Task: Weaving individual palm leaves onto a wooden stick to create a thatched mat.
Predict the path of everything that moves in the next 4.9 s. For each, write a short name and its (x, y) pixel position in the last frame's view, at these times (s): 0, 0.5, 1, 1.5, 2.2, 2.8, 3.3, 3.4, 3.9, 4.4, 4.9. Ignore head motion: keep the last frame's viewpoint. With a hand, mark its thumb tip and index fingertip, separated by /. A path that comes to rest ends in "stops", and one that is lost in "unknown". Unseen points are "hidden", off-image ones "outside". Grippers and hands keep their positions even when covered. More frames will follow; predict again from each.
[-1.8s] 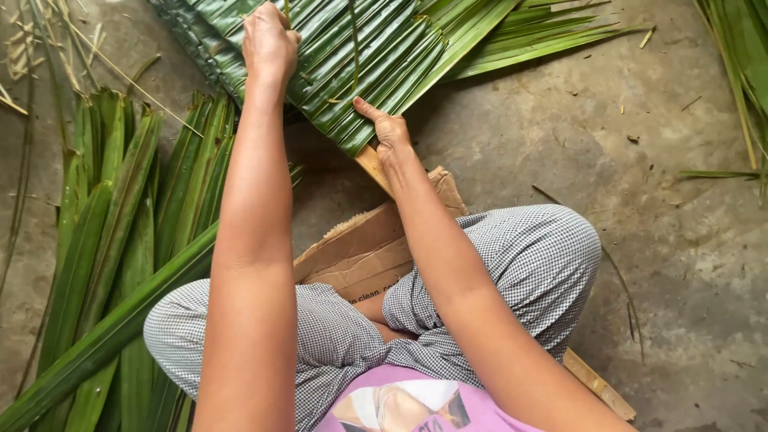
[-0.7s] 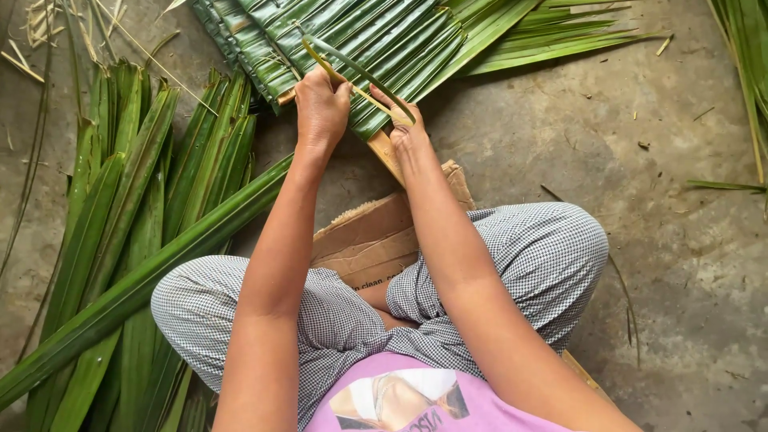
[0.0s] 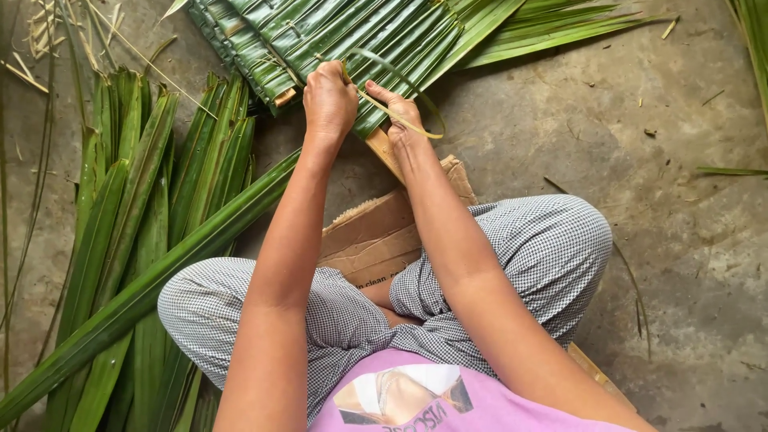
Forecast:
thin stitching strip: (426, 102) (406, 120) (467, 55) (456, 35) (448, 50) (454, 51) (456, 52) (457, 51) (464, 48) (438, 63) (410, 93)
left hand: (344, 89)/(344, 93) (353, 85)/(346, 83) (362, 113)/(360, 94) (362, 145)/(354, 121) (364, 130)/(364, 112) (368, 132)/(364, 116) (368, 129)/(363, 114) (368, 127)/(364, 112) (376, 121)/(368, 104) (364, 116)/(372, 121) (371, 111)/(364, 115)
right hand: (370, 87)/(369, 87) (371, 83)/(372, 85) (384, 76)/(382, 75) (387, 72)/(386, 66) (386, 75)/(387, 67) (385, 79)/(384, 71) (384, 79)/(385, 72) (383, 78)/(384, 72) (380, 81)/(383, 77) (369, 79)/(379, 74) (375, 89)/(385, 96)

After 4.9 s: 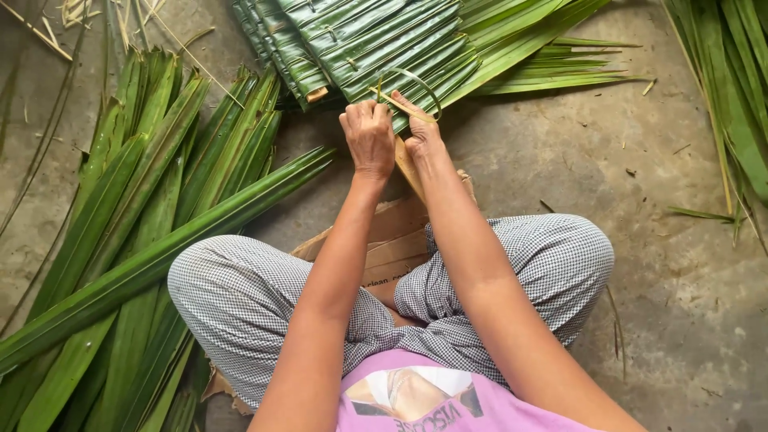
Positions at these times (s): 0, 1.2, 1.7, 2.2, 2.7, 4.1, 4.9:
thin stitching strip: (432, 96) (468, 183) (540, 143) (528, 129) (399, 63) (437, 108) (475, 138)
left hand: (393, 108)/(387, 110) (587, 261)/(580, 260) (540, 120)/(548, 87) (431, 132)/(446, 104) (409, 101)/(421, 102) (457, 156)/(473, 160) (384, 72)/(388, 42)
right hand: (394, 91)/(400, 101) (399, 95)/(403, 92) (411, 135)/(402, 97) (405, 127)/(404, 101) (393, 114)/(397, 96) (444, 103)/(466, 90) (418, 91)/(414, 78)

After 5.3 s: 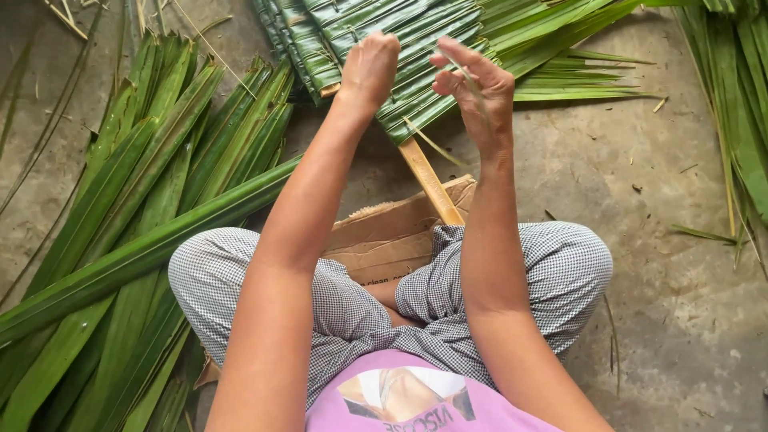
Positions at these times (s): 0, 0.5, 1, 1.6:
thin stitching strip: (482, 114) (460, 80) (457, 65) (471, 65)
left hand: (384, 54)/(386, 60) (382, 46)/(378, 50) (340, 47)/(335, 16) (266, 162)/(263, 156)
right hand: (435, 79)/(446, 41) (470, 64)/(486, 44) (455, 89)/(458, 80) (477, 135)/(481, 119)

